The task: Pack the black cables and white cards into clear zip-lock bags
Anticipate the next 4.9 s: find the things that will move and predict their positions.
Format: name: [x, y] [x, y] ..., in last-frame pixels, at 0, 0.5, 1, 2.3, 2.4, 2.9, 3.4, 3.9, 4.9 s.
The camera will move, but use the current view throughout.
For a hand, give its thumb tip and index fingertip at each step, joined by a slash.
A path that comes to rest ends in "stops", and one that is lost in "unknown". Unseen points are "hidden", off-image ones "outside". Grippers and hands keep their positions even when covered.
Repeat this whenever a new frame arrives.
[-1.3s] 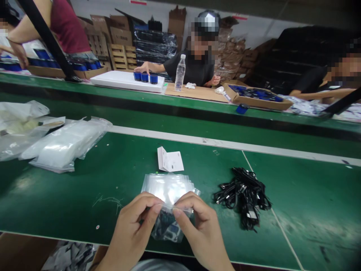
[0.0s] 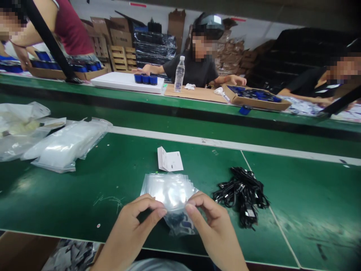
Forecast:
clear zip-lock bag with cable and card: [179, 221] [181, 224] [180, 232] hidden hidden hidden hidden hidden hidden
clear zip-lock bag: hidden hidden hidden [162, 202] [160, 204] [167, 201] [166, 215] [167, 202] [169, 202]
left hand: [165, 207]/[166, 215] [168, 211]/[165, 222] [171, 216]/[171, 227] [126, 243]/[140, 202] [153, 227]/[157, 205] [154, 215]/[150, 200] [166, 216]/[169, 213] [166, 209]/[164, 224] [163, 206]/[158, 220]
right hand: [188, 204]/[189, 215] [193, 211]/[191, 222] [185, 215]/[182, 224] [173, 211]/[166, 213] [172, 216]/[167, 213] [169, 209]/[178, 214] [163, 211]/[163, 220] [171, 218]/[163, 213] [161, 156]/[165, 158]

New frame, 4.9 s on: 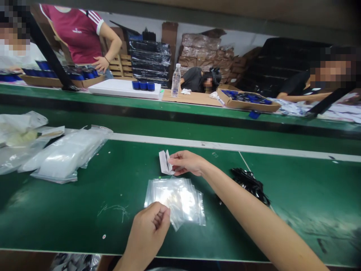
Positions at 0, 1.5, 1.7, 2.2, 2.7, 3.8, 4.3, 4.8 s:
clear zip-lock bag: [175, 207] [169, 194] [163, 192] [156, 185] [166, 187] [164, 208] [162, 199] [164, 197]
folded white printed card: [169, 161] [168, 233] [167, 234] [166, 222] [173, 229] [163, 209] [157, 200] [160, 199]
left hand: [169, 211]/[165, 225] [154, 198]/[156, 204] [150, 195]/[152, 203] [142, 190]/[145, 200] [162, 190]/[162, 196] [180, 228]/[184, 236] [176, 211]/[171, 215] [179, 207]/[176, 216]
right hand: [164, 161]/[168, 162] [167, 230]/[160, 231] [170, 232]/[172, 213] [166, 228]/[162, 238] [182, 238]/[175, 230] [186, 217]/[184, 213] [220, 197]/[208, 190] [224, 186]/[220, 185]

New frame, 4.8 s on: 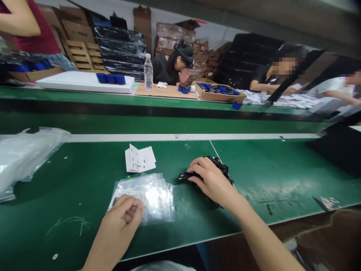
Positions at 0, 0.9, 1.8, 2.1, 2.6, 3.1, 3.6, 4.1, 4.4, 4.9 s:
clear zip-lock bag: [127, 199] [127, 202] [127, 208] [131, 210] [135, 233] [135, 220] [136, 231] [139, 224] [140, 228] [139, 224]
folded white printed card: [123, 202] hidden [122, 214] [125, 214] [128, 244] [129, 224] [129, 239] [134, 227] [136, 232] [132, 226]
coiled black cable: [191, 175] [155, 207] [144, 214] [133, 211] [132, 227] [130, 223] [135, 222] [135, 230] [136, 232] [132, 232]
left hand: [143, 206]/[141, 215] [138, 204]/[140, 210] [137, 221]/[143, 224] [139, 230]/[144, 234] [132, 233]/[132, 216] [134, 226]/[119, 195] [121, 224]/[125, 207] [121, 211]/[131, 212] [128, 213]/[137, 211] [144, 234]/[132, 203]
right hand: [190, 176]/[187, 175] [161, 215]/[153, 214] [151, 220]/[139, 217] [147, 214]/[134, 218] [147, 219]/[143, 226] [149, 214]/[149, 220] [150, 208]/[155, 216] [152, 217]/[156, 223] [146, 209]/[158, 226] [146, 205]/[157, 223]

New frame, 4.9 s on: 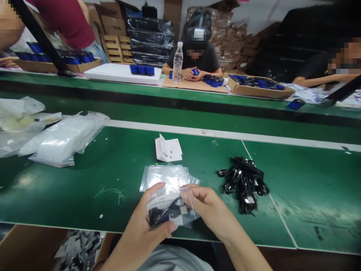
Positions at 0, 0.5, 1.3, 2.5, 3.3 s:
clear zip-lock bag: [171, 208] [169, 205] [171, 206] [171, 198] [175, 207]
folded white printed card: [166, 208] [162, 202] [172, 207] [170, 201] hidden
coiled black cable: [166, 213] [163, 208] [176, 207] [169, 200] [174, 214]
left hand: [178, 218]/[163, 187] [168, 204]/[162, 193] [145, 190]/[141, 185] [158, 184]/[162, 189] [166, 193]/[171, 194]
right hand: [180, 192]/[188, 212] [184, 193]/[178, 204] [193, 201]/[188, 204] [186, 191]/[185, 198] [175, 195]/[179, 203]

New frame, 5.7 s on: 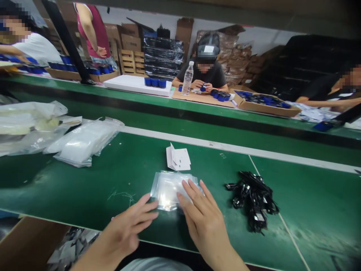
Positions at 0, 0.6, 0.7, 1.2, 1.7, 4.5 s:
clear zip-lock bag: [171, 191] [180, 193] [181, 191] [193, 194] [191, 195] hidden
right hand: [188, 205]/[175, 198] [189, 199]/[201, 207] [186, 197]/[197, 207] [189, 199]/[194, 205] [191, 194]/[190, 202] [237, 185]/[218, 191]

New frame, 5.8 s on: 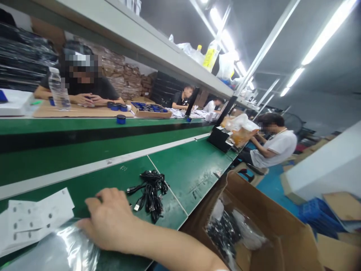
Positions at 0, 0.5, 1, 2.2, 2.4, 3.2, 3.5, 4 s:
coiled black cable: hidden hidden hidden [99, 225] [99, 225] [99, 225] [99, 225] outside
folded white printed card: hidden hidden [40, 209] outside outside outside outside outside

